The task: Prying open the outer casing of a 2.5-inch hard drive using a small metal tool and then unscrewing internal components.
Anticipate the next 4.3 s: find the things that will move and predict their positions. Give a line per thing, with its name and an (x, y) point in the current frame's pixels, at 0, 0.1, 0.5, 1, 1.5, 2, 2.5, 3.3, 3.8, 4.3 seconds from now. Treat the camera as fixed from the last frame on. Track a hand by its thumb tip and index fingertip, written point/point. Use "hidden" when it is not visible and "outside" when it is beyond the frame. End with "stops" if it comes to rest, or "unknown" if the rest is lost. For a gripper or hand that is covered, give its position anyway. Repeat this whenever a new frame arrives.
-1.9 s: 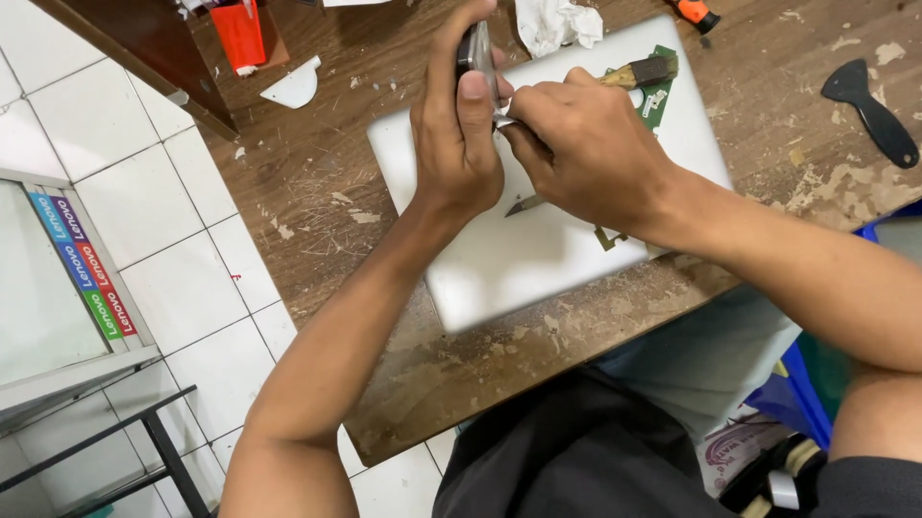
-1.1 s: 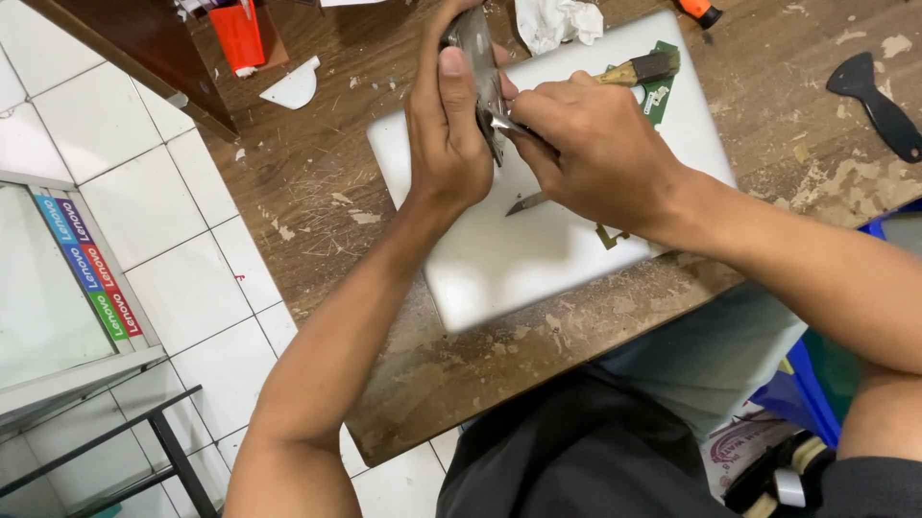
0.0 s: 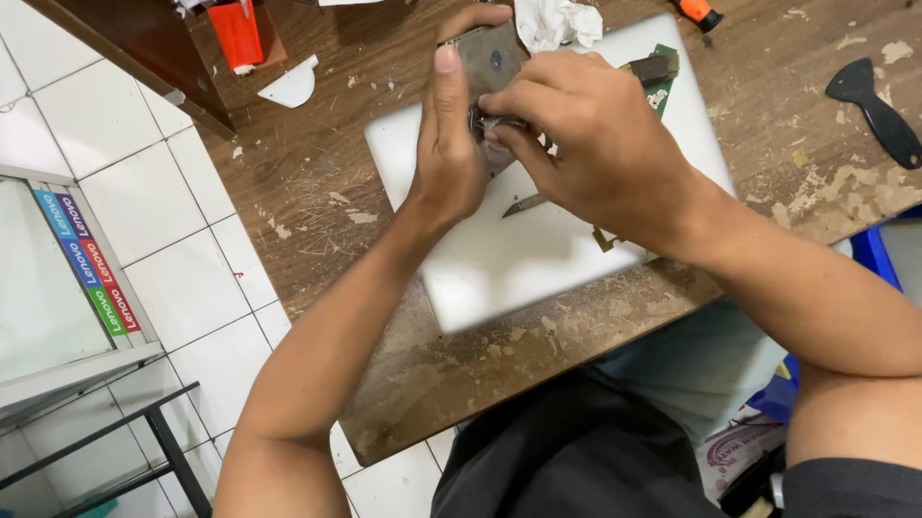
silver 2.5-inch hard drive: (490, 89) (491, 90) (487, 85) (484, 89) (494, 95) (508, 104) (518, 113) (502, 102) (507, 117) (481, 96)
crumpled silver foil label: (493, 128) (492, 129) (479, 127) (481, 137) (487, 143) (498, 152) (502, 162) (485, 145) (572, 125) outside
left hand: (442, 54)/(502, 21) (445, 54)/(504, 24) (428, 49)/(493, 12) (428, 50)/(498, 16) (428, 49)/(506, 21) (443, 52)/(524, 34) (460, 50)/(544, 45) (448, 45)/(522, 36) (450, 43)/(557, 35) (419, 38)/(504, 17)
right hand: (505, 122)/(492, 111) (501, 122)/(494, 113) (498, 113)/(499, 127) (493, 137)/(488, 128) (509, 143)/(496, 146) (512, 153)/(505, 152) (524, 159)/(517, 166) (510, 135)/(493, 144) (572, 136)/(575, 137) outside

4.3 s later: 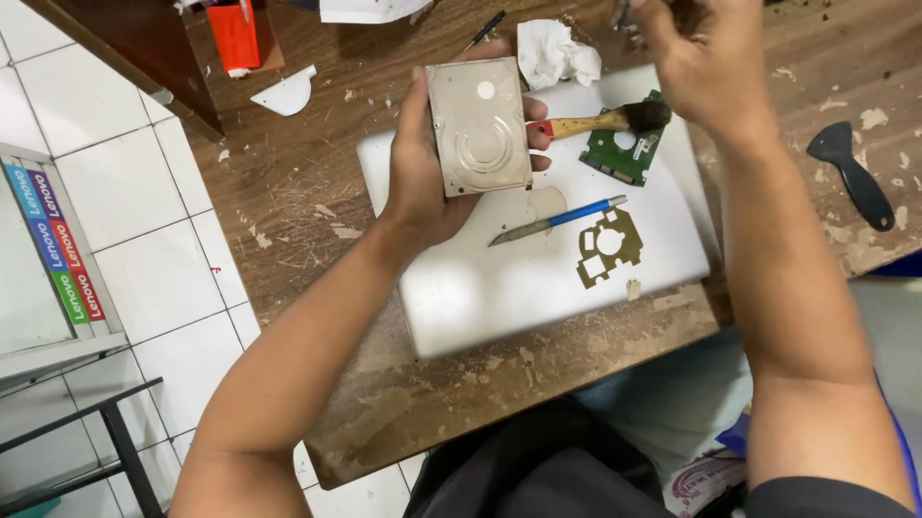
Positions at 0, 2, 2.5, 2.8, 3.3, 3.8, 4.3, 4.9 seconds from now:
silver 2.5-inch hard drive: (478, 127) (476, 111) (528, 159) (538, 172) (539, 181) (546, 185) (562, 211) (581, 224)
left hand: (421, 65)/(508, 52) (414, 64)/(486, 37) (481, 101)/(545, 96) (494, 113)/(554, 105) (496, 119)/(551, 87) (497, 143)/(582, 168) (517, 176)/(592, 210) (526, 261)/(601, 155)
right hand: outside/(622, 4) (506, 96)/outside (523, 227)/(512, 100) (536, 242)/(516, 108) (542, 253)/(517, 111) (544, 267)/(570, 95) (549, 291)/(621, 154) (603, 213)/(630, 152)

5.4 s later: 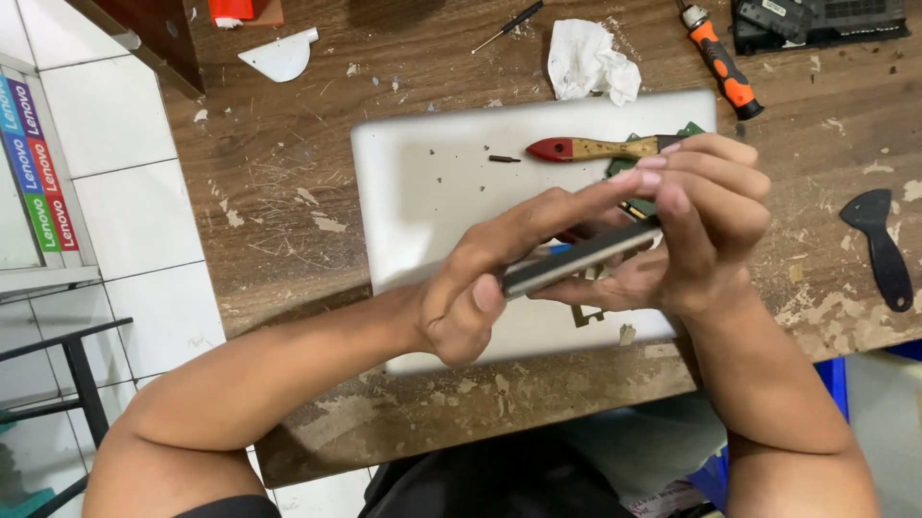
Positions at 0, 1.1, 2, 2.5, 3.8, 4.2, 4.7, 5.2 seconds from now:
silver 2.5-inch hard drive: (582, 259) (565, 263) (564, 259) (566, 254) (590, 202) (591, 210) (588, 210) (574, 208)
left hand: (491, 285)/(620, 179) (513, 229)/(616, 192) (510, 219)/(605, 242) (508, 211)/(605, 273) (573, 218)/(562, 112) (579, 232)/(560, 111) (570, 225)/(562, 121) (541, 205)/(554, 129)
right hand: (547, 288)/(675, 191) (553, 301)/(637, 195) (535, 338)/(635, 185) (533, 340)/(634, 179) (633, 282)/(578, 143) (643, 292)/(580, 142) (628, 283)/(577, 144) (598, 292)/(574, 149)

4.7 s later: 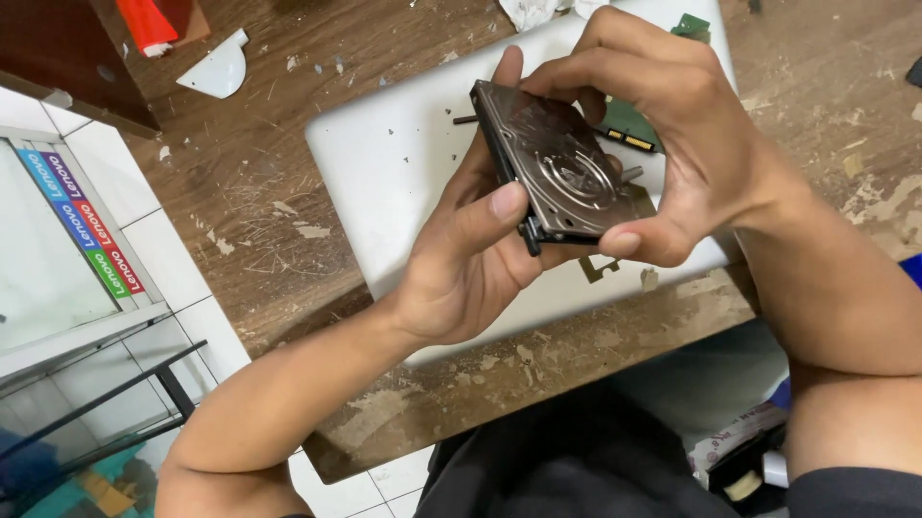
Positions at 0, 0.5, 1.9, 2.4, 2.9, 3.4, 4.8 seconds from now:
silver 2.5-inch hard drive: (556, 164) (544, 163) (571, 191) (580, 174) (586, 183) (586, 189) (569, 173)
left hand: (525, 192)/(515, 62) (496, 172)/(511, 73) (587, 268)/(558, 66) (597, 244)/(559, 95) (596, 251)/(564, 105) (602, 251)/(565, 112) (596, 243)/(551, 111)
right hand: (612, 241)/(533, 86) (586, 255)/(533, 93) (573, 273)/(577, 105) (602, 236)/(568, 55) (612, 257)/(575, 67) (634, 275)/(552, 76) (594, 261)/(561, 60)

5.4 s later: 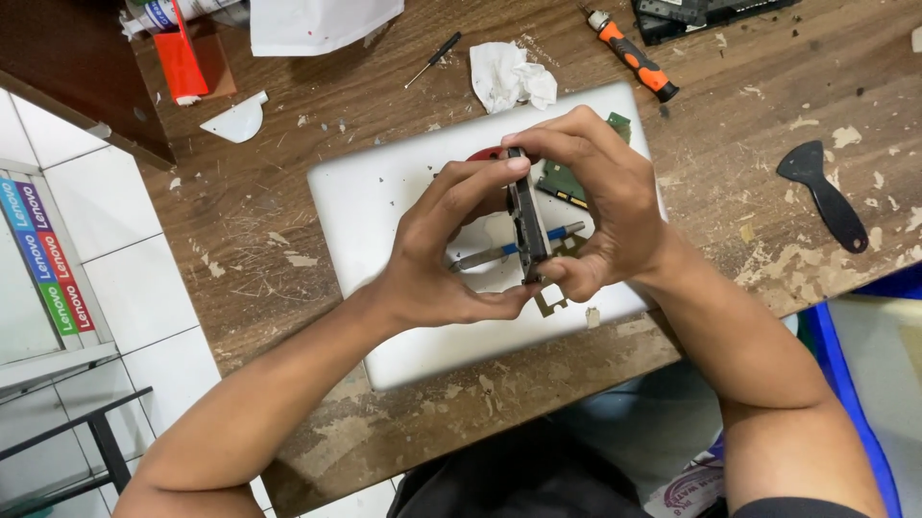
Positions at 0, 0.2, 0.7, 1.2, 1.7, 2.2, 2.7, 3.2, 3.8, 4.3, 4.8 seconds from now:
silver 2.5-inch hard drive: (527, 217) (535, 221) (530, 258) (529, 267) (524, 261) (510, 241) (477, 231) (493, 259) (494, 228) (497, 225) (516, 214)
left hand: (540, 276)/(514, 169) (548, 286)/(505, 163) (538, 315)/(505, 186) (543, 304)/(523, 224) (532, 295)/(514, 207) (487, 280)/(504, 172) (412, 178)/(500, 140) (429, 150)/(538, 224) (436, 169)/(533, 172) (442, 166)/(512, 168) (502, 208)/(494, 126)
right hand: (549, 279)/(520, 142) (557, 295)/(524, 147) (557, 347)/(532, 193) (555, 340)/(524, 194) (538, 333)/(522, 186) (508, 268)/(520, 143) (530, 279)/(544, 168) (520, 302)/(492, 194) (478, 300)/(461, 176) (477, 284)/(470, 173) (495, 198)/(502, 147)

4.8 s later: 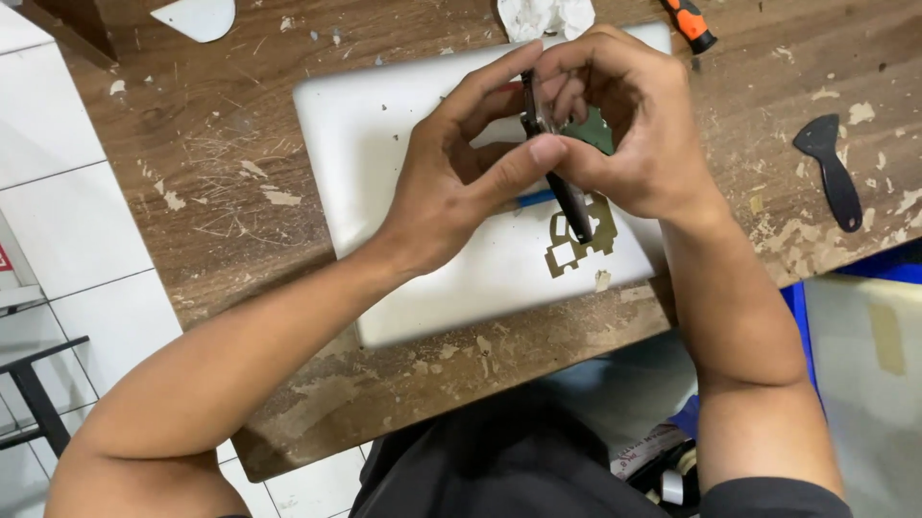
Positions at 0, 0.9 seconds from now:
left hand: (551, 146)/(541, 47) (562, 171)/(545, 60)
right hand: (531, 137)/(538, 78) (549, 132)/(532, 46)

